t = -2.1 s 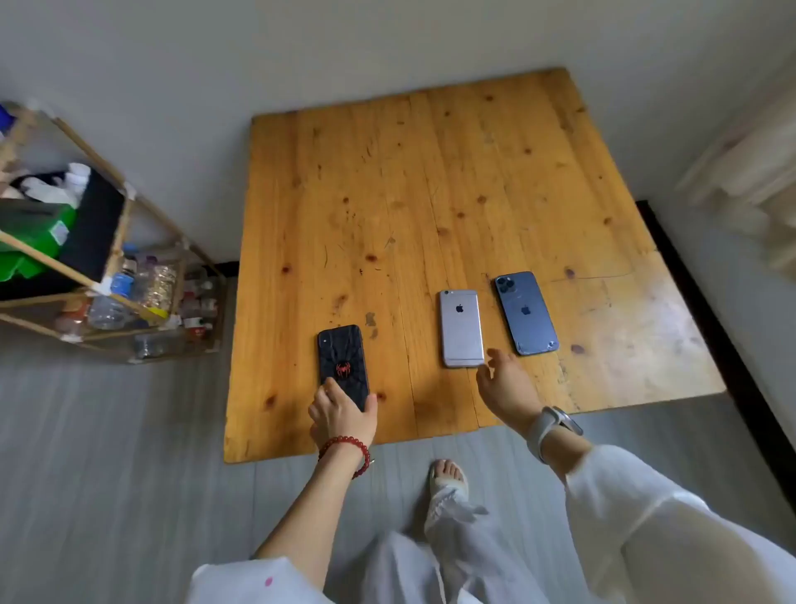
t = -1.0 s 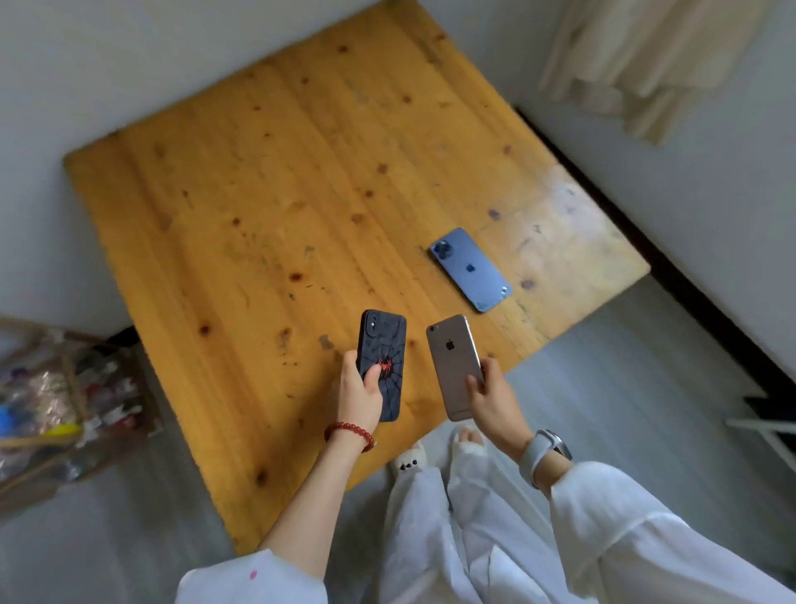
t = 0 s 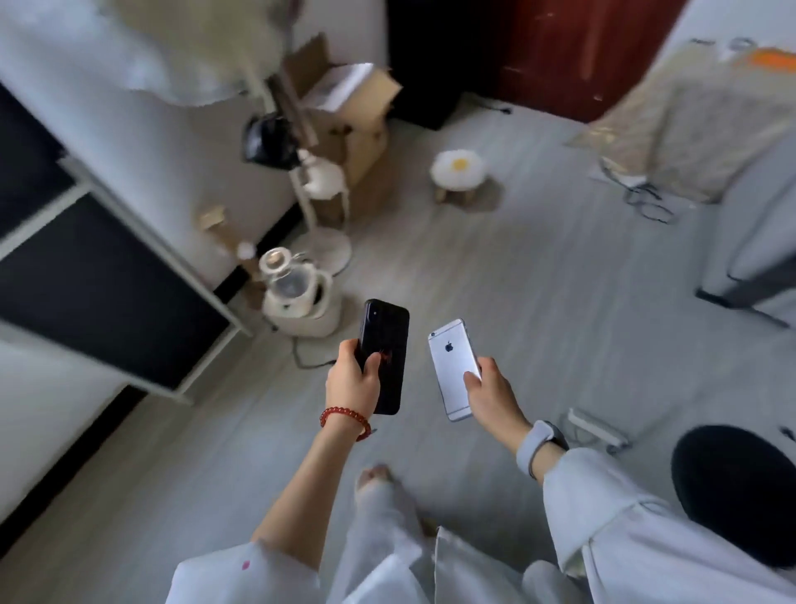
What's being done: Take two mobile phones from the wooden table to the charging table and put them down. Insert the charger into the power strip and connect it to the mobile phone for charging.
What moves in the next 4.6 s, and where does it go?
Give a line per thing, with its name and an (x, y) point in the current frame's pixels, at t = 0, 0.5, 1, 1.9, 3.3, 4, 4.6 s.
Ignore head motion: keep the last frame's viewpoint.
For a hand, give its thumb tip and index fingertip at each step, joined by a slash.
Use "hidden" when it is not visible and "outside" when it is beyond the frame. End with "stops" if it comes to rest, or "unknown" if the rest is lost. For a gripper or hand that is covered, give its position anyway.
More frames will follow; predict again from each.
black phone with spider case: (383, 356) (545, 184) (664, 98) (736, 15) (751, 66) stops
silver iPhone: (455, 369) (589, 217) (700, 129) (776, 35) (774, 76) stops
white charger with white cable: hidden hidden (709, 45) (709, 45) (709, 45) (730, 41) (788, 35)
left hand: (372, 353)/(365, 350) (536, 182)/(530, 180) (658, 95)/(650, 97) (731, 14)/(721, 20) (713, 65)/(700, 64) (735, 21)/(737, 25) (740, 50)/(744, 53)
right hand: (471, 372)/(469, 371) (599, 224)/(600, 225) (709, 129)/(705, 137) (786, 29)/(783, 35) (759, 65)/(753, 66) (729, 39)/(725, 35) (787, 35)/(784, 30)

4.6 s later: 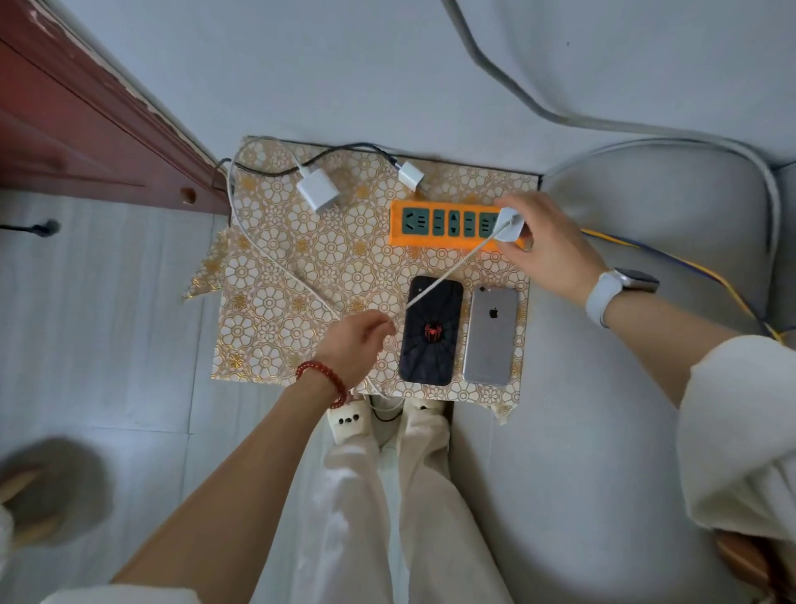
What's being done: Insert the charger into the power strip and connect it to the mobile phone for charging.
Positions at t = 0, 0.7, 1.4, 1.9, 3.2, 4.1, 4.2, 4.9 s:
white charger with white cable: (507, 225) (499, 218) (490, 221) (488, 224) (511, 234) (496, 222) (490, 221) (485, 218)
left hand: (384, 322)/(395, 333) (384, 212)/(395, 217) (376, 212)/(386, 217) (371, 287)/(376, 289) (348, 334)/(372, 336) (426, 363)/(426, 361) (436, 350)/(440, 334) (465, 345)/(473, 339)
right hand: (503, 238)/(496, 205) (505, 238)/(494, 198) (486, 219)/(480, 198) (483, 241)/(505, 191) (458, 465)/(465, 487) (532, 353)/(525, 352) (521, 347)/(516, 345) (517, 347)/(507, 343)

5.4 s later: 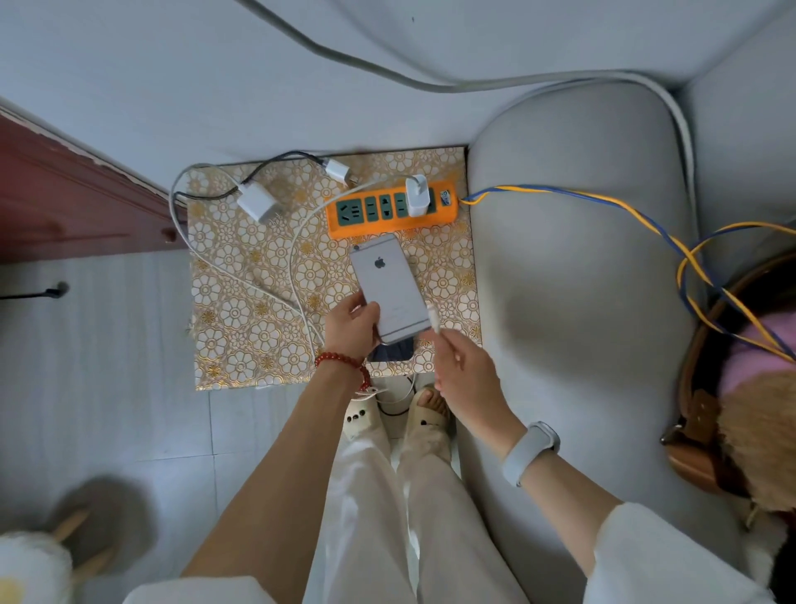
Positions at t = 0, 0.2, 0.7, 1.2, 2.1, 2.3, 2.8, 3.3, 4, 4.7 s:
silver iPhone: (391, 288) (380, 281) (386, 280) (388, 278) (441, 314) (448, 310) (443, 303) stops
larger white charger with white cable: (256, 202) (256, 202) (256, 202) (256, 202) (256, 202) (256, 202) (256, 202) (256, 202) (256, 202) (258, 297)
left hand: (376, 309)/(375, 294) (368, 303)/(370, 290) (376, 303)/(379, 289) (378, 301)/(381, 286) (424, 326)/(423, 310) (424, 331)/(435, 313) (320, 259)/(298, 231) (419, 358)/(432, 369) (217, 229)/(155, 216) (147, 226)/(171, 223)
right hand: (435, 334)/(417, 338) (424, 339)/(405, 347) (419, 340)/(404, 354) (427, 338)/(407, 352) (481, 331)/(466, 308) (478, 328)/(464, 302) (437, 279)/(422, 272) (434, 263)/(414, 258) (355, 251)/(322, 205) (251, 274)/(254, 279)

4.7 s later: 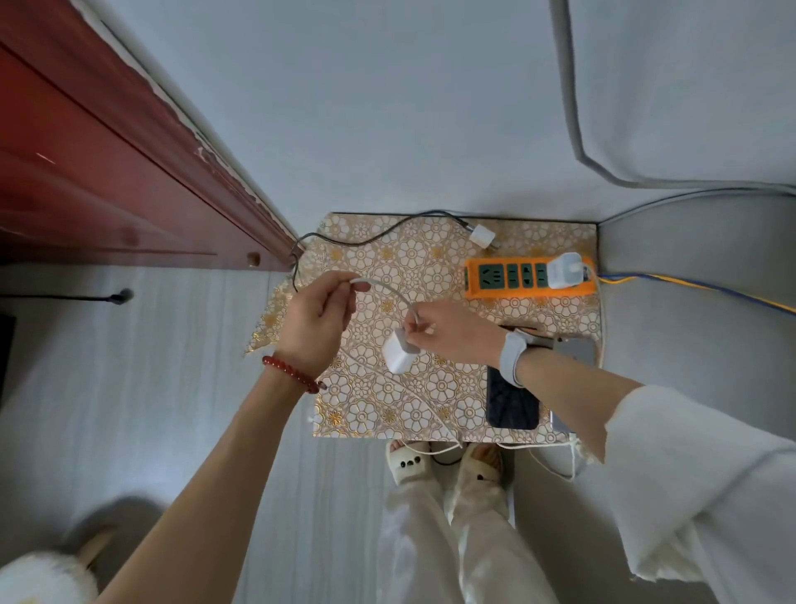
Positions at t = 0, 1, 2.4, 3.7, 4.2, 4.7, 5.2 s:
larger white charger with white cable: (400, 351) (541, 268) (520, 272) (556, 279) (548, 277) (549, 277) (556, 282)
left hand: (342, 282)/(367, 282) (451, 258)/(454, 257) (445, 303)/(439, 308) (471, 375)/(492, 376) (433, 427)/(394, 384) (399, 443)/(397, 416) (515, 475)/(485, 411)
right hand: (409, 331)/(411, 337) (563, 245)/(562, 249) (535, 272)/(531, 249) (552, 455)/(530, 461) (605, 467)/(600, 487) (631, 464)/(621, 483) (587, 468)/(579, 479)

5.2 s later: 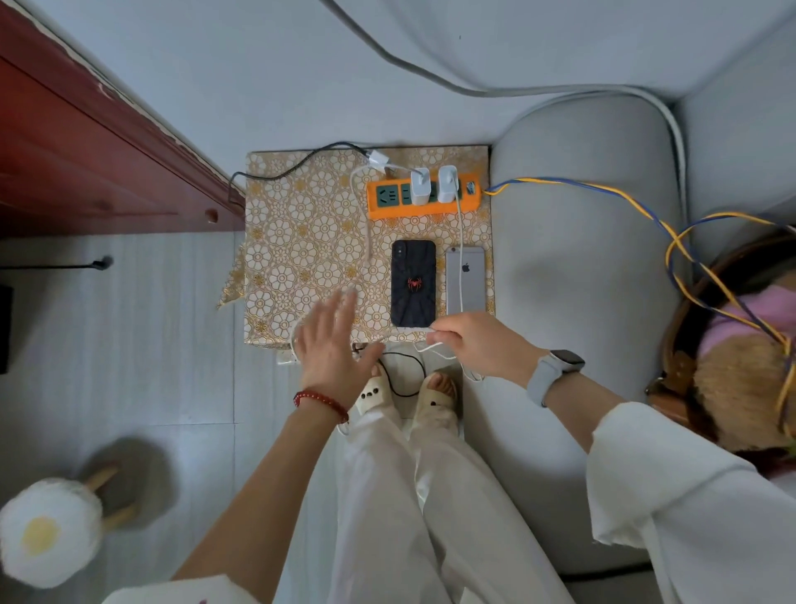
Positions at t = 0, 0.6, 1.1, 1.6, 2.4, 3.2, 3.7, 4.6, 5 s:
black phone with spider case: (413, 283) (413, 283) (413, 283) (413, 283) (413, 283) (401, 288) (365, 270) (388, 279) (410, 288)
left hand: (379, 340)/(354, 290) (382, 339)/(380, 308) (367, 335)/(364, 295) (297, 323)/(309, 317) (346, 328)/(352, 318) (384, 299)/(391, 304) (355, 289)/(364, 293) (376, 303)/(383, 301) (393, 306)/(398, 304)
right hand: (433, 328)/(435, 343) (424, 336)/(421, 349) (440, 332)/(430, 349) (496, 283)/(503, 299) (433, 287)/(431, 288) (434, 297)/(429, 302) (399, 320)/(394, 329) (412, 333)/(410, 348) (460, 305)/(467, 295)

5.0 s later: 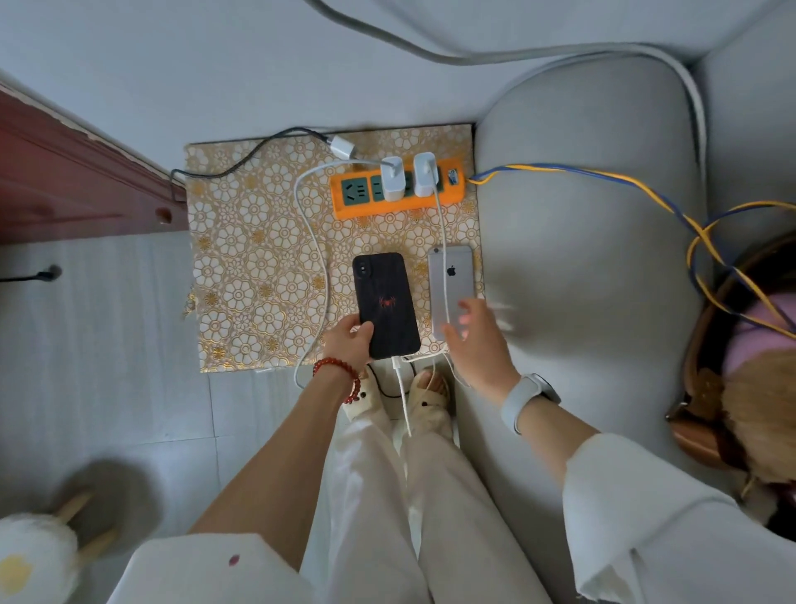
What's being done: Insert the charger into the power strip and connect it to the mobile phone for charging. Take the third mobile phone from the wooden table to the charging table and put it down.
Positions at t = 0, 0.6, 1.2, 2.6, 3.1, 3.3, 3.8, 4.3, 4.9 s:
black phone with spider case: (386, 305) (402, 296) (333, 394) hidden hidden hidden hidden hidden hidden
left hand: (369, 323)/(374, 318) (391, 321)/(375, 315) (72, 502)/(43, 458) outside outside unknown
right hand: (446, 320)/(454, 305) (469, 309)/(464, 312) (202, 438)/(210, 389) outside outside outside outside outside outside

